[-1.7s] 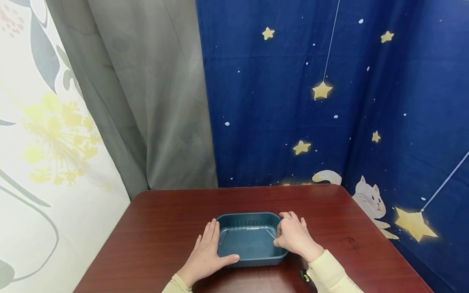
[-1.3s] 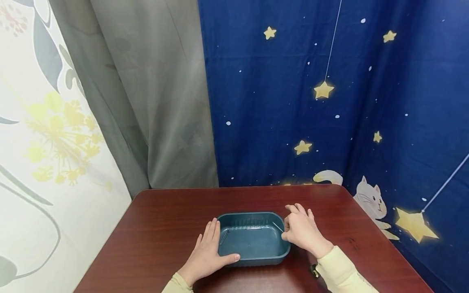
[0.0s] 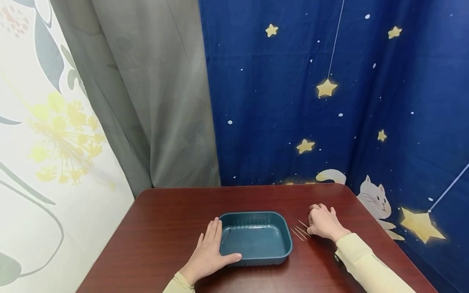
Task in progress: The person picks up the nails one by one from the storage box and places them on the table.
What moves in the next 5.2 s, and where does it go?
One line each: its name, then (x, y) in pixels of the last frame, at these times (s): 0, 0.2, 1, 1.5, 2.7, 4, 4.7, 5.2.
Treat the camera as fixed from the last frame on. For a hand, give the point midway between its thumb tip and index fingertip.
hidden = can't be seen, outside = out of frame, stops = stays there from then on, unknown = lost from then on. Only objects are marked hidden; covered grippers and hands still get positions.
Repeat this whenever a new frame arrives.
thin metal nail: (226, 236) (226, 236) (226, 236) hidden hidden (232, 232) (224, 223) (209, 220)
right hand: (308, 231) (308, 232) (302, 229) (281, 222) (272, 228) (273, 230) unknown

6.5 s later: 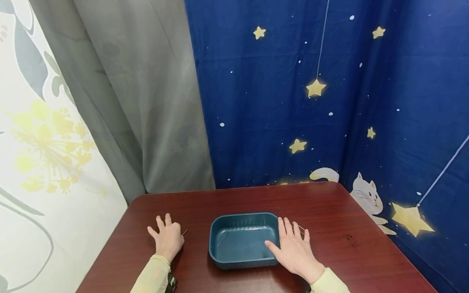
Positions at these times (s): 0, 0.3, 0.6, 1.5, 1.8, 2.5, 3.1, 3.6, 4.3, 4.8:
thin metal nail: (224, 239) (224, 239) (224, 239) (224, 239) (224, 239) (227, 237) (229, 236) (228, 231) (215, 220) (196, 225)
left hand: (174, 238) (174, 238) (174, 238) (213, 229) (218, 236) (216, 237) (220, 242) (219, 239) (205, 229) (187, 233)

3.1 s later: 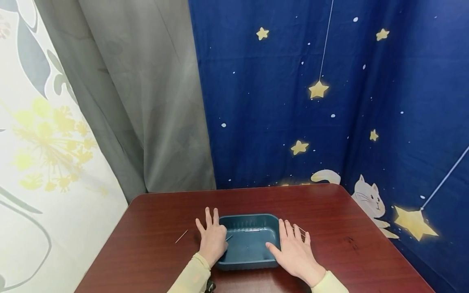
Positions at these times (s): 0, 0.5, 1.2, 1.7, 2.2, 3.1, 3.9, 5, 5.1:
thin metal nail: (229, 238) (229, 232) (216, 221) (196, 226) (186, 234) (186, 234) (184, 237) stops
left hand: (220, 243) (220, 240) (206, 230) (188, 234) (177, 242) (176, 241) (206, 222) (242, 233) (242, 234)

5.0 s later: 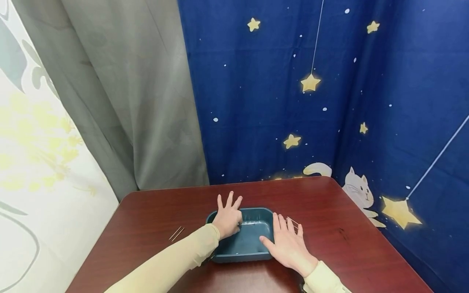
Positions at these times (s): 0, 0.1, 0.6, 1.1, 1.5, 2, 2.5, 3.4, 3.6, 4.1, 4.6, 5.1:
thin metal nail: (248, 224) (247, 224) (249, 226) (248, 228) (245, 226) (238, 221) (224, 216) (189, 225) (182, 229) (183, 232) stops
left hand: (236, 228) (236, 229) (237, 229) (237, 234) (235, 232) (227, 228) (213, 224) (179, 235) (171, 238) (170, 242) (171, 239) (216, 238)

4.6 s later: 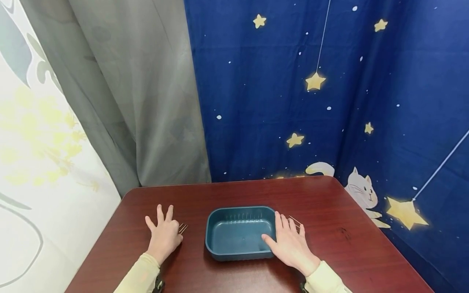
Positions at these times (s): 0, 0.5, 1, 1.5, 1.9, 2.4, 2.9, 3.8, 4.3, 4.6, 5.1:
thin metal nail: hidden hidden hidden hidden hidden (234, 252) (227, 250) (236, 251) (235, 239) (227, 235) (210, 229)
left hand: (173, 237) (219, 237) (244, 254) (253, 252) (253, 251) (225, 253) (219, 250) (221, 250) (221, 244) (214, 240) (195, 237)

